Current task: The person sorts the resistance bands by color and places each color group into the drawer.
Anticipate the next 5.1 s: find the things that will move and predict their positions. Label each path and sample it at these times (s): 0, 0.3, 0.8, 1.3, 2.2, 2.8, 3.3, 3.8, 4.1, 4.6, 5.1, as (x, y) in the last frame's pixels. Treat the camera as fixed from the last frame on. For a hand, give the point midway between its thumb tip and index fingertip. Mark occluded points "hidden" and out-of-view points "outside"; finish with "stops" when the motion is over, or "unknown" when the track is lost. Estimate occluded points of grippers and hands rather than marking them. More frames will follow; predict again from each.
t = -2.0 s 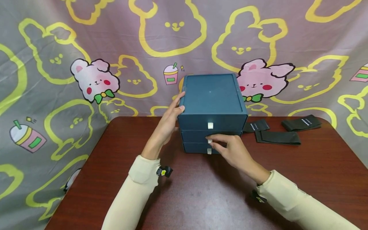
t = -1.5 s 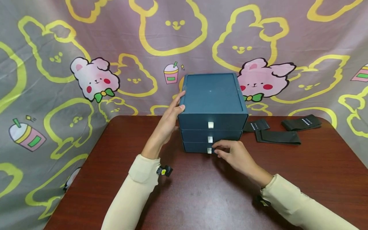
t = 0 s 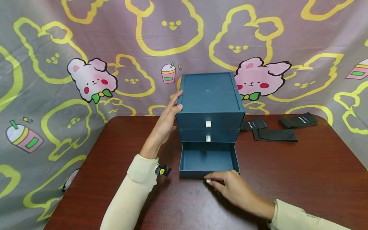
black resistance band: (275, 135) (275, 135) (275, 135) (275, 135) (275, 135) (275, 135) (274, 136) (276, 131) (280, 128) (266, 136) (217, 151)
right hand: (206, 181) (206, 185) (224, 171) (271, 134) (291, 129) (288, 128) (287, 132) (287, 123) (286, 120) (276, 126) (224, 142)

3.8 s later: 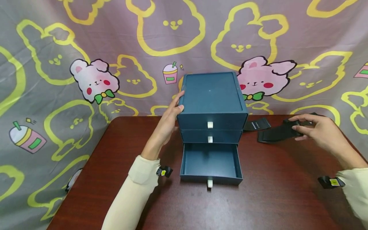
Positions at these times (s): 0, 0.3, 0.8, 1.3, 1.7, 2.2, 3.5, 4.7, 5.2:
black resistance band: (280, 132) (284, 130) (270, 138) (218, 154) (200, 158) (209, 167) stops
right hand: (292, 124) (291, 121) (280, 127) (226, 144) (200, 149) (213, 156) (255, 128) (240, 125) (247, 119)

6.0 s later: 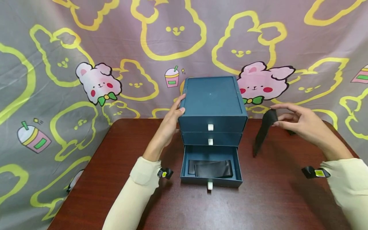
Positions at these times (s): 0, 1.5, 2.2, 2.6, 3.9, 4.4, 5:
black resistance band: (264, 129) (200, 154) (198, 160) (206, 165) (212, 169) stops
black resistance band: (293, 131) (293, 131) (293, 131) (293, 131) (293, 131) (293, 131) (301, 125)
right hand: (273, 116) (200, 144) (203, 160) (217, 163) (281, 127) (287, 126) (290, 127)

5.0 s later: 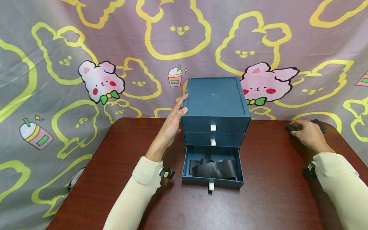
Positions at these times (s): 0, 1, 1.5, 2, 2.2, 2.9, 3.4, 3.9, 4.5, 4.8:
black resistance band: (305, 127) (293, 129) (284, 138) (253, 148) (233, 155) (203, 162) (210, 165) (208, 162) stops
right hand: (293, 129) (296, 122) (291, 128) (262, 138) (237, 143) (209, 155) (227, 158) (228, 169) (213, 190) (209, 190)

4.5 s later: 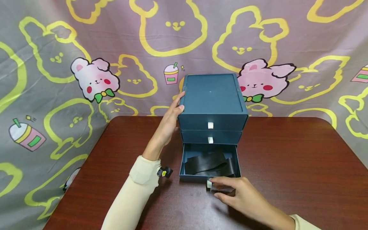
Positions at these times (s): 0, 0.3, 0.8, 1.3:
blue drawer with white tab: (210, 165) (210, 164) (211, 160) (210, 150)
right hand: (211, 188) (207, 188) (207, 176) (207, 156)

